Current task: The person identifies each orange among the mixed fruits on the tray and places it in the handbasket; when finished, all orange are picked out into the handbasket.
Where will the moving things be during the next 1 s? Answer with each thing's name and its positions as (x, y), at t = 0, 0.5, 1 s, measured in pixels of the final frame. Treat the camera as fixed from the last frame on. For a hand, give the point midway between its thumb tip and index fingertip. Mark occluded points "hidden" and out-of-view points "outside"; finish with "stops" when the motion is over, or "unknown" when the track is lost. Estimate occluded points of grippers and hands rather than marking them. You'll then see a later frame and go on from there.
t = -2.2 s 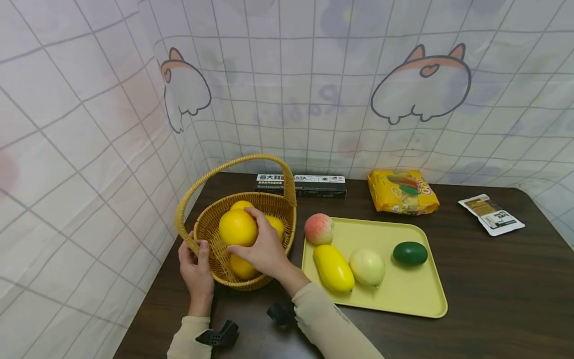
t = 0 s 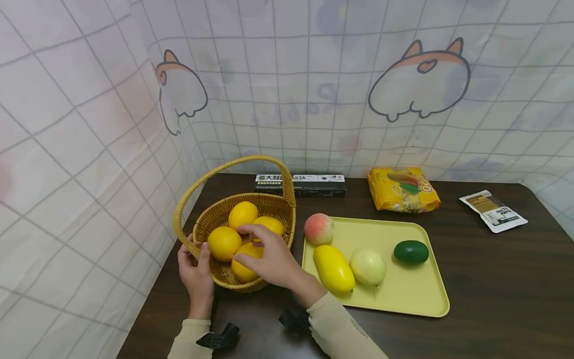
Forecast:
right hand: (238, 240) (258, 265) (268, 258)

